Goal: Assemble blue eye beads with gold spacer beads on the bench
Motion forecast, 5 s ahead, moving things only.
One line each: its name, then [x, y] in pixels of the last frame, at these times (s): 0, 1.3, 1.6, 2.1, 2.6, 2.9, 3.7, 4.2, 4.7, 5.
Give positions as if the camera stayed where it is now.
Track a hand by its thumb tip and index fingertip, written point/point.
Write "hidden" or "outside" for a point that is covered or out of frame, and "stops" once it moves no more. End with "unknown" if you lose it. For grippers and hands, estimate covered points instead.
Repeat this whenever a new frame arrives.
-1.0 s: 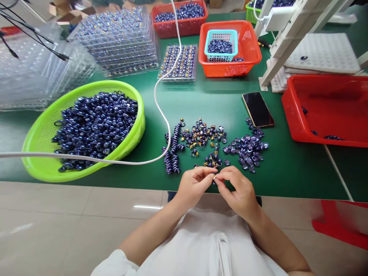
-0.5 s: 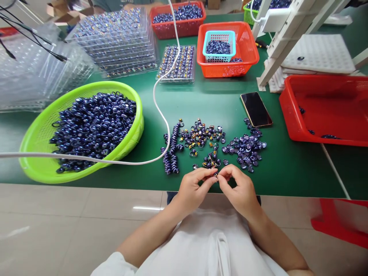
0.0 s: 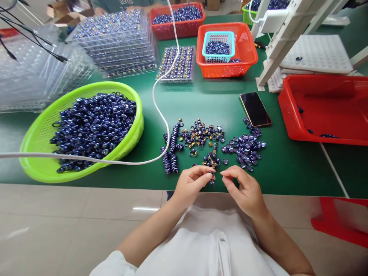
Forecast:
blue bead assembly with loop and gold insert: [213, 179] [217, 181] [217, 179] [218, 177] [220, 181] [223, 182] [221, 183] [211, 174] stops
round blue bead cap: [225, 162] [225, 162] [225, 162] [225, 162] [225, 162] [225, 162] [225, 162] [223, 165] [220, 168] [220, 175]
left hand: [213, 174]/[215, 172] [215, 179]/[222, 173] [215, 178]/[222, 171] [214, 177]/[222, 172] [216, 180]/[219, 178] [218, 181]/[221, 180] [218, 182]/[219, 180] [210, 172]/[211, 171] [215, 172]/[215, 170] [214, 171]/[213, 168]
right hand: [226, 180]/[222, 176] [224, 181]/[219, 178] [224, 179]/[219, 176] [222, 176]/[219, 174] [223, 179]/[220, 180] [225, 179]/[221, 180] [225, 179]/[220, 179] [228, 163]/[223, 162] [223, 173]/[219, 167] [223, 178]/[222, 176]

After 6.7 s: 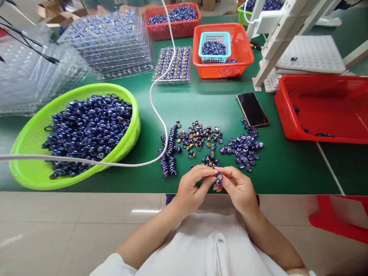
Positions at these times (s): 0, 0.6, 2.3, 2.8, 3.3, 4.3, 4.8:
blue bead assembly with loop and gold insert: hidden hidden hidden [214, 165] [222, 171] [217, 181] [215, 186]
left hand: [214, 178]/[218, 177] [215, 176]/[214, 177] [114, 140]/[98, 126] [201, 170]/[206, 165] [216, 175]/[219, 161] [218, 184]/[223, 178] [211, 190]/[214, 180]
right hand: [219, 177]/[215, 171] [220, 179]/[218, 171] [224, 168]/[218, 161] [221, 165]/[216, 163] [227, 169]/[224, 168] [222, 183]/[221, 182] [221, 186]/[220, 188]

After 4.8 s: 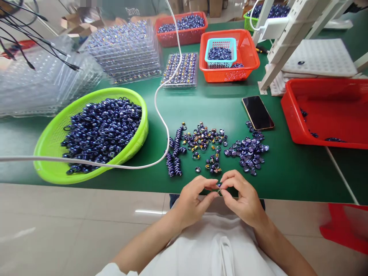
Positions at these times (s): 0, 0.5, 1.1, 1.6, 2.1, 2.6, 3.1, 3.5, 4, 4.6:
blue bead assembly with loop and gold insert: [219, 188] [221, 184] [218, 187] [221, 179] [220, 180] [220, 183] [219, 181] [216, 178] [219, 181] [220, 177]
small blue bead cap: [197, 169] [204, 172] [214, 174] [220, 179] [220, 179] [220, 182] hidden hidden hidden hidden
left hand: [215, 191]/[218, 182] [200, 171]/[204, 167] [217, 177]/[218, 169] [221, 184]/[225, 177] [220, 183]/[224, 175] [219, 184]/[223, 180] [220, 179]/[220, 175] [217, 177]/[216, 174] [220, 179]/[220, 175] [219, 181]/[223, 174]
right hand: [225, 188]/[224, 190] [226, 185]/[225, 189] [224, 190]/[221, 192] [227, 179]/[227, 185] [224, 180]/[226, 185] [223, 181]/[226, 186] [222, 177]/[224, 181] [229, 180]/[227, 183] [224, 184]/[222, 184] [223, 177]/[226, 181]

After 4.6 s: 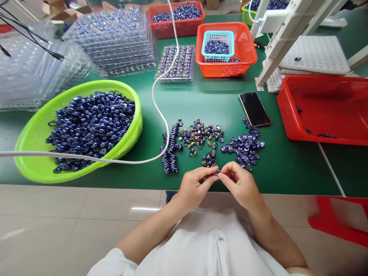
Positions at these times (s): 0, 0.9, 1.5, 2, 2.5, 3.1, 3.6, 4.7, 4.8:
blue bead assembly with loop and gold insert: [217, 173] [217, 179] [218, 178] [219, 177] [219, 177] [222, 182] stops
left hand: [216, 177]/[220, 170] [217, 175]/[217, 172] [219, 176]/[219, 173] [220, 174]/[219, 171] [220, 175]/[219, 170] [222, 178]/[221, 173] [221, 178]/[222, 173] [220, 179]/[219, 177] [220, 180]/[220, 178]
right hand: [219, 173]/[222, 177] [225, 185]/[213, 185] [225, 187]/[215, 187] [225, 191]/[214, 186] [230, 186]/[217, 183] [229, 183]/[223, 179] [227, 180]/[221, 175] [225, 178]/[222, 178] [226, 178]/[222, 179]

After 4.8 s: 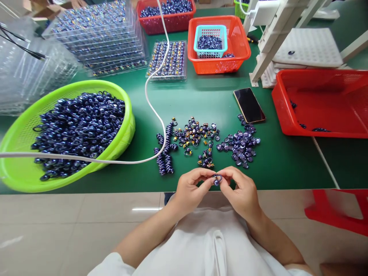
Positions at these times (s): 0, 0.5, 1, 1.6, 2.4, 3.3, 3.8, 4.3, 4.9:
blue bead assembly with loop and gold insert: [217, 180] [221, 183] [215, 174] [210, 173] [217, 176] [216, 176] [219, 176] [216, 174] [217, 178]
round blue bead cap: hidden hidden [238, 161] [214, 173] [215, 172] [216, 173] [219, 175] [217, 172] [218, 175]
left hand: [216, 179]/[216, 177] [218, 182]/[221, 181] [216, 172]/[214, 170] [211, 171]/[210, 167] [212, 178]/[216, 173] [217, 182]/[216, 175] [217, 183]/[224, 173] [214, 176]/[215, 175] [217, 180]/[216, 167]
right hand: [222, 177]/[218, 178] [227, 179]/[222, 180] [240, 165]/[236, 163] [217, 176]/[215, 172] [217, 176]/[214, 170] [221, 174]/[216, 171] [221, 175]/[219, 174] [220, 175]/[214, 171] [218, 178]/[212, 171]

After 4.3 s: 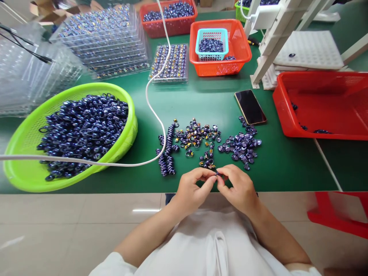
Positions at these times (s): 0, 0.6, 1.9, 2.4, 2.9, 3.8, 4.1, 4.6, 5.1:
blue bead assembly with loop and gold insert: [217, 176] [218, 180] [157, 165] hidden hidden hidden hidden hidden hidden
blue bead assembly with loop and gold insert: hidden hidden hidden hidden [210, 167] [218, 179] [214, 187] [213, 181] [215, 187]
left hand: [215, 177]/[216, 177] [218, 182]/[217, 169] [160, 169]/[157, 159] [159, 151]/[156, 142] [208, 170]/[213, 161] [217, 180]/[217, 172] [217, 185]/[215, 178] [214, 183]/[211, 176] [219, 198]/[218, 187]
right hand: [221, 177]/[216, 172] [220, 180]/[213, 173] [215, 174]/[209, 163] [215, 165]/[210, 161] [217, 168]/[215, 169] [224, 180]/[223, 180] [226, 192]/[217, 178] [220, 188]/[216, 186] [218, 186]/[216, 187]

